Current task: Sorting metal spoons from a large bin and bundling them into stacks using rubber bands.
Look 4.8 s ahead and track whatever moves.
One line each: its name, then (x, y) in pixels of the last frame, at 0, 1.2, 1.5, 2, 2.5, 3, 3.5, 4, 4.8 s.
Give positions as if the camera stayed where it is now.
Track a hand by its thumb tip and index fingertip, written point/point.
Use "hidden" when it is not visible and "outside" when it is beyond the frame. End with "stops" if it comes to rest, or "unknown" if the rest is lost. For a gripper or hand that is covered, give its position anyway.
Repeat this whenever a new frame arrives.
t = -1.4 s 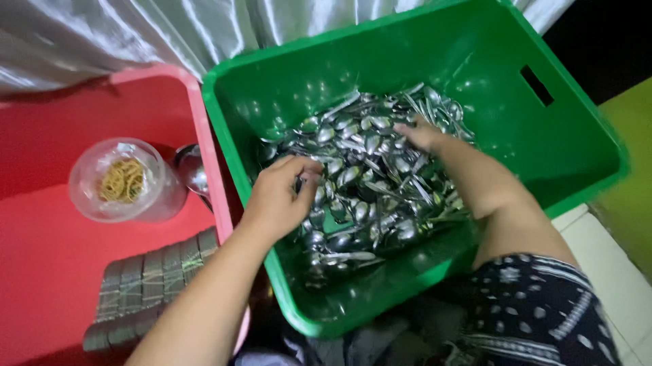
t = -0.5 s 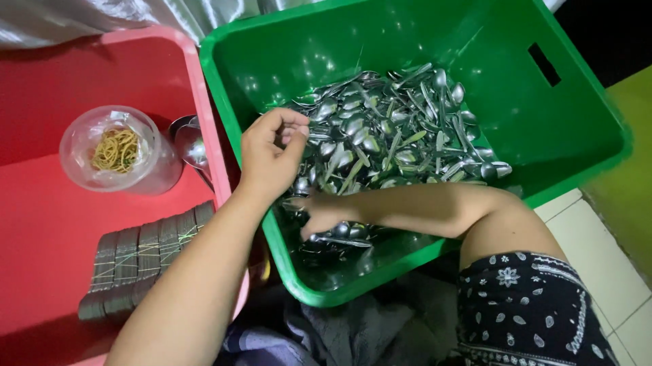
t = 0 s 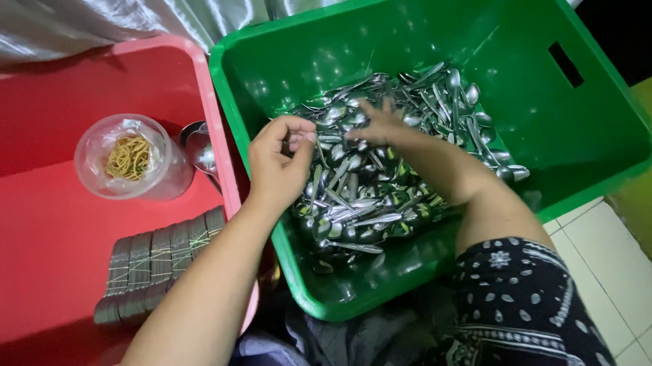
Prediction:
stack of metal spoons: hidden hidden hidden (355, 125) (332, 170) (327, 173) (325, 174) (322, 175) (319, 161)
left hand: (311, 137)/(314, 132) (281, 114)/(277, 103) (287, 113)/(283, 103) (292, 113)/(290, 106) (292, 114)/(292, 103) (293, 114)/(290, 104) (294, 115)/(291, 104) (294, 116)/(292, 103) (297, 120)/(295, 105)
right hand: (336, 140)/(356, 96) (315, 194)/(320, 193) (304, 212)/(311, 209) (365, 79)/(354, 80) (326, 175)/(338, 175) (321, 161)/(329, 146) (310, 158)/(327, 166) (309, 148)/(318, 175) (311, 112)/(314, 127)

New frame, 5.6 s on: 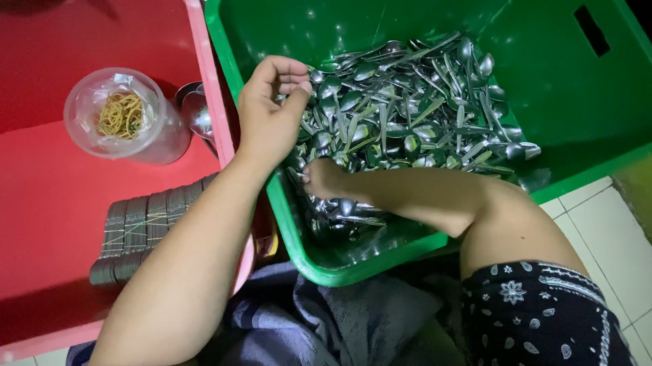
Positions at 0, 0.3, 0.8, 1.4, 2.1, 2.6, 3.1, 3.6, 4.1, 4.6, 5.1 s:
stack of metal spoons: (318, 191) (321, 189) (322, 135) (327, 198) (318, 160) (335, 201) (352, 88) (337, 94) (318, 83) (295, 96) (294, 91)
left hand: (304, 89)/(303, 74) (303, 89)/(303, 74) (305, 89)/(304, 74) (308, 89)/(307, 75) (305, 89)/(306, 75) (308, 89)/(310, 75) (327, 97)/(346, 97) (360, 139)/(362, 138) (329, 103)/(333, 114) (305, 89)/(313, 99) (302, 80)/(313, 97)
right hand: (310, 186)/(314, 189) (307, 185)/(313, 185) (324, 123)/(314, 118) (313, 191)/(312, 185) (303, 130)/(305, 138) (317, 182)/(319, 187) (335, 34)/(338, 52) (313, 42)/(324, 61) (317, 69)/(305, 64) (326, 162)/(323, 152) (356, 156)/(355, 150)

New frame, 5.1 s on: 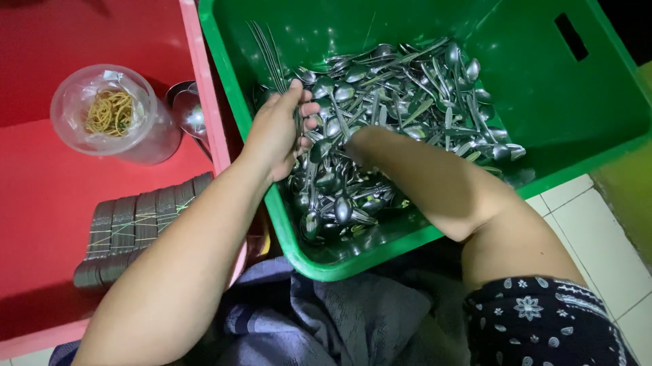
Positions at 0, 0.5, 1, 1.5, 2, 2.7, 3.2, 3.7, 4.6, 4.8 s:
handful of metal spoons: (331, 140) (327, 140) (333, 136) (333, 146) (361, 116) (335, 160) (340, 156) (345, 105) (335, 160) (351, 105)
right hand: (347, 155)/(347, 149) (340, 139)/(338, 133) (341, 135)/(346, 142) (337, 149)/(349, 152) (366, 101)/(372, 101) (352, 140)/(359, 145) (352, 137)/(362, 135) (337, 84)/(343, 97) (361, 166)/(369, 150) (336, 96)/(349, 96)

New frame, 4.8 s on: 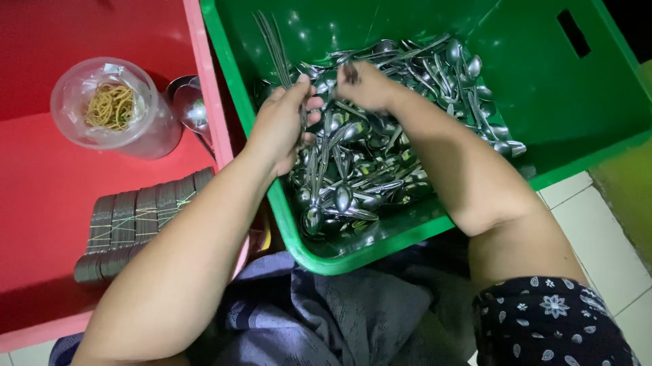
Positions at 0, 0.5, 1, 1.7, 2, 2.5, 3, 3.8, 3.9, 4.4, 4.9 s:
stack of metal spoons: (288, 83) (285, 82) (287, 83) (287, 84) (286, 84) (288, 85) (284, 91) (293, 94) (306, 95) (311, 93) (297, 99)
handful of metal spoons: (348, 102) (359, 79) (314, 175) (316, 157) (322, 142) (315, 168) (352, 76) (352, 74) (352, 77) (332, 82) hidden
left hand: (300, 78)/(310, 92) (300, 75)/(309, 90) (304, 75)/(309, 92) (301, 76)/(308, 92) (302, 74)/(305, 90) (302, 79)/(309, 92) (294, 90)/(302, 91) (305, 98)/(309, 96) (319, 113)/(330, 100) (332, 129)/(333, 103) (311, 87)/(310, 84)
right hand: (334, 93)/(347, 93) (353, 41)/(348, 50) (315, 170)/(323, 172) (302, 118)/(300, 120) (304, 104)/(308, 104) (309, 145)/(313, 145) (341, 31)/(345, 39) (349, 19)/(356, 10) (348, 26)/(354, 15) (328, 38)/(339, 27) (316, 139)/(315, 143)

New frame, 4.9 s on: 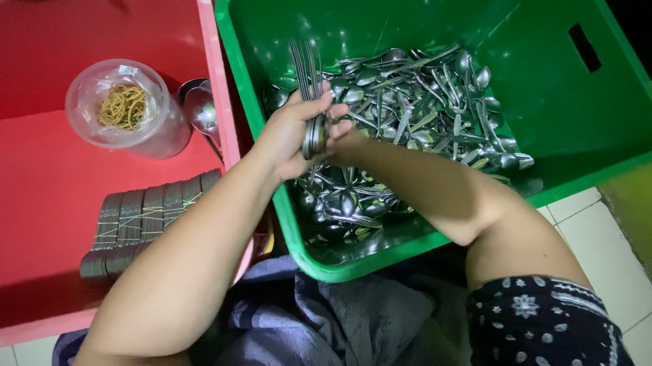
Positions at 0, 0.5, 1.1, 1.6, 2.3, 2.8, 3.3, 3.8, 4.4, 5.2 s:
stack of metal spoons: (311, 102) (299, 97) (298, 95) (300, 97) (299, 95) (299, 96) (303, 96) stops
handful of metal spoons: hidden hidden hidden hidden (356, 94) (389, 87) (347, 141) (345, 129) (377, 103) (349, 122)
left hand: (325, 90)/(323, 87) (302, 89)/(310, 94) (302, 85)/(308, 93) (307, 86)/(311, 97) (305, 84)/(309, 94) (305, 86)/(309, 96) (309, 84)/(308, 97) (311, 83)/(306, 93) (308, 85)/(311, 93) (326, 92)/(318, 95)
right hand: (325, 142)/(324, 146) (327, 154)/(325, 154) (318, 150)/(307, 149) (330, 169)/(329, 163) (326, 81)/(327, 78) (382, 29)/(385, 62) (340, 129)/(350, 138) (317, 120)/(315, 126) (348, 97)/(370, 98) (320, 101)/(317, 110)

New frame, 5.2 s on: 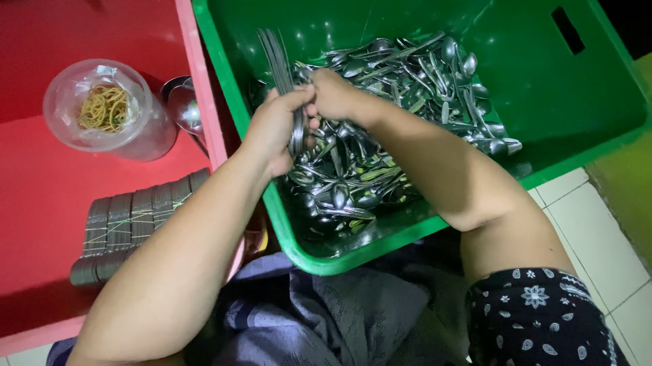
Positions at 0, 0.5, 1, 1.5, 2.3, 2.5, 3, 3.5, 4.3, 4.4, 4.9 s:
stack of metal spoons: (288, 91) (285, 92) (285, 92) (289, 93) (288, 90) (297, 85) (311, 101) (313, 103) (303, 91) (310, 98) (287, 114)
handful of metal spoons: (336, 117) (373, 85) (397, 89) (375, 128) (337, 74) (329, 68) (334, 82) hidden hidden hidden hidden
left hand: (310, 87)/(301, 90) (305, 92)/(299, 89) (307, 92)/(297, 89) (317, 96)/(302, 91) (320, 100)/(301, 98) (347, 138)/(320, 101) (337, 142)/(331, 103) (335, 121)/(333, 101) (325, 127)/(321, 71) (337, 133)/(338, 93) (304, 101)/(303, 106)
right hand: (306, 96)/(304, 106) (341, 42)/(342, 55) (388, 68)/(387, 81) (379, 126)/(380, 122) (318, 31)/(328, 40) (313, 35)/(318, 33) (311, 43)/(316, 35) (297, 67)/(301, 19) (308, 50)/(303, 49) (301, 60)/(288, 32) (344, 158)/(355, 146)

